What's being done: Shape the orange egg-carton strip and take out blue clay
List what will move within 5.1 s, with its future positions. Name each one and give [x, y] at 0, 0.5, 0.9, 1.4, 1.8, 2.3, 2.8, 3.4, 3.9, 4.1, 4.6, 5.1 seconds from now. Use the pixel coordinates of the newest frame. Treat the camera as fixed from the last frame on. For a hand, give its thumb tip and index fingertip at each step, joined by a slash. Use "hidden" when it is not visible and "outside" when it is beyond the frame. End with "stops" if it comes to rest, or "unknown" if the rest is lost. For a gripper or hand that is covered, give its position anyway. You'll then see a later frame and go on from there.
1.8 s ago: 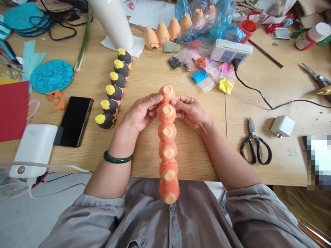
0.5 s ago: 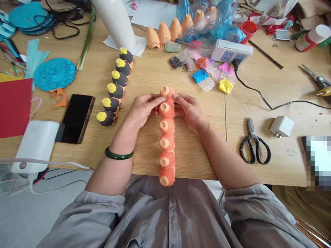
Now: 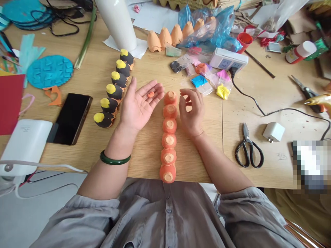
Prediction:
orange clay-covered egg-carton strip: [169, 134] [169, 134] [169, 134] [168, 133] [166, 125] [162, 125] stops
small lump of orange clay: [151, 94] [171, 101] [187, 108] [188, 111] [184, 118] [192, 110] hidden hidden hidden hidden hidden hidden
small clear bag of orange clay: [202, 69] [202, 69] [202, 69] [202, 69] [202, 69] [202, 69] [204, 72] [183, 95] [178, 105] [177, 104] [179, 111] [175, 111]
left hand: [139, 69]/[157, 82] [154, 80]/[166, 86] [160, 91]/[161, 87] [177, 109]/[175, 104] [169, 99]/[167, 96] [160, 94]/[165, 95] [159, 97]/[165, 89] [181, 112]/[189, 103] [181, 111]/[185, 113] [185, 109]/[185, 113] [182, 110]/[182, 114] [179, 110]/[176, 115]
right hand: [180, 96]/[175, 92] [173, 98]/[171, 98] [189, 84]/[188, 93] [195, 80]/[186, 96] [189, 93]/[186, 97] [194, 100]/[194, 99] [212, 82]/[208, 74] [184, 102]/[189, 115] [182, 109]/[186, 116] [179, 110]/[185, 116] [179, 109]/[184, 110] [178, 112]/[179, 118]

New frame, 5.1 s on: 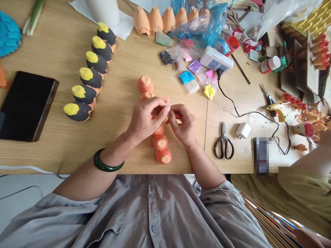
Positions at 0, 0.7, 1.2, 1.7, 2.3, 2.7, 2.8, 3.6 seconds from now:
small lump of orange clay: hidden [187, 112] [188, 113] [187, 100] hidden hidden hidden hidden
left hand: [169, 107]/[165, 113] [168, 111]/[169, 105] [166, 113]/[169, 105] [164, 110]/[166, 102] [164, 111]/[169, 105] [166, 111]/[169, 103] [167, 110]/[169, 104] [168, 117]/[167, 116]
right hand: [168, 110]/[169, 115] [175, 102]/[180, 112] [173, 104]/[179, 113] [186, 102]/[186, 91] [174, 110]/[169, 104] [169, 111]/[163, 111] [170, 110]/[164, 108] [169, 108]/[174, 113]

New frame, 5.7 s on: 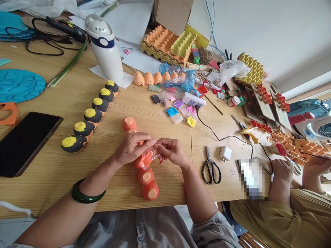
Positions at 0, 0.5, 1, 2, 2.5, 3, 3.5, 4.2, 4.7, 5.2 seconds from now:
orange clay-covered egg-carton strip: [141, 157] [141, 157] [141, 157] [141, 157] [141, 157] [141, 157] [137, 156] [144, 145] [145, 142] [150, 139]
small clear bag of orange clay: [148, 156] [147, 144] [151, 137] [148, 147] [150, 149] [177, 104] stops
left hand: [155, 140]/[150, 151] [149, 130]/[144, 142] [158, 139]/[154, 140] [153, 138]/[152, 142] [154, 137]/[153, 142] [127, 107]/[134, 106] [136, 151]/[120, 132] [146, 140]/[144, 129] [145, 137]/[143, 127] [142, 148]/[141, 121]
right hand: [150, 149]/[153, 152] [153, 140]/[156, 148] [158, 133]/[159, 143] [151, 140]/[157, 143] [152, 141]/[155, 144] [182, 101]/[180, 109] [148, 138]/[149, 136] [159, 136]/[159, 132] [157, 136]/[152, 137] [149, 141]/[152, 145]

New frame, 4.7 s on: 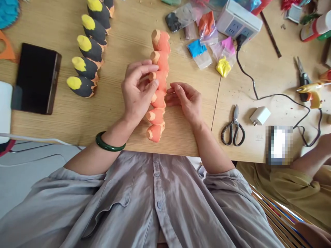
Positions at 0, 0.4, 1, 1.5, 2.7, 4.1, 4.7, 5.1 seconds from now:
orange clay-covered egg-carton strip: [160, 88] [166, 82] [159, 72] [152, 64] [144, 60] hidden [156, 72] [155, 77]
left hand: [160, 82]/[157, 68] [157, 95]/[153, 54] unknown
right hand: [175, 81]/[169, 86] [166, 88]/[169, 94] [175, 77]/[173, 85] [159, 93]/[160, 101] [153, 124]/[159, 121] [159, 120]/[166, 125] [208, 169]/[210, 173] [210, 173]/[211, 177]

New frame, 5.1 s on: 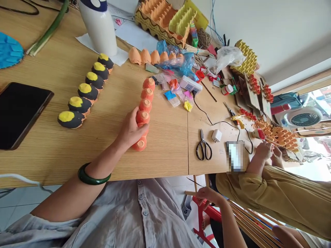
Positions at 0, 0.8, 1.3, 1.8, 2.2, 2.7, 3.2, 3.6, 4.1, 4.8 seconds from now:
orange clay-covered egg-carton strip: [141, 112] [140, 120] [143, 117] stops
small clear bag of blue clay: [172, 98] [171, 96] [171, 102] [163, 106] [162, 105] [160, 106] [159, 105] [160, 103] [162, 110] [166, 109]
right hand: [194, 195]/[195, 199] [173, 105]/[172, 100] [179, 101]/[173, 105] [168, 110]/[164, 112] [166, 112]/[163, 115] [164, 112]/[162, 114] [164, 112]/[162, 116] [164, 113]/[162, 116] [165, 116]/[166, 117] [170, 113]/[167, 110]

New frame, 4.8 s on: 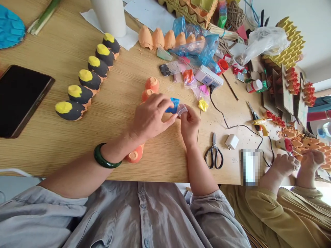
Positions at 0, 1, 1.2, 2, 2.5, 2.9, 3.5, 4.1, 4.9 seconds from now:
small clear bag of blue clay: [175, 107] [171, 113] [170, 112] [174, 106] [172, 106] [170, 107] [170, 108] [167, 109] [168, 110]
left hand: [172, 114]/[171, 109] [166, 116]/[175, 102] [166, 116]/[175, 102] [173, 101]/[166, 111] [173, 99]/[167, 109] [173, 107]/[169, 102] [168, 98]/[165, 105] [165, 90]/[156, 109] [165, 94]/[159, 106]
right hand: [180, 110]/[176, 107] [179, 112]/[176, 114] [178, 108]/[175, 112] [182, 107]/[179, 112] [180, 108]/[177, 115] [177, 107]/[173, 113] [176, 107]/[173, 106] [161, 116]/[163, 103] [164, 114]/[162, 111]

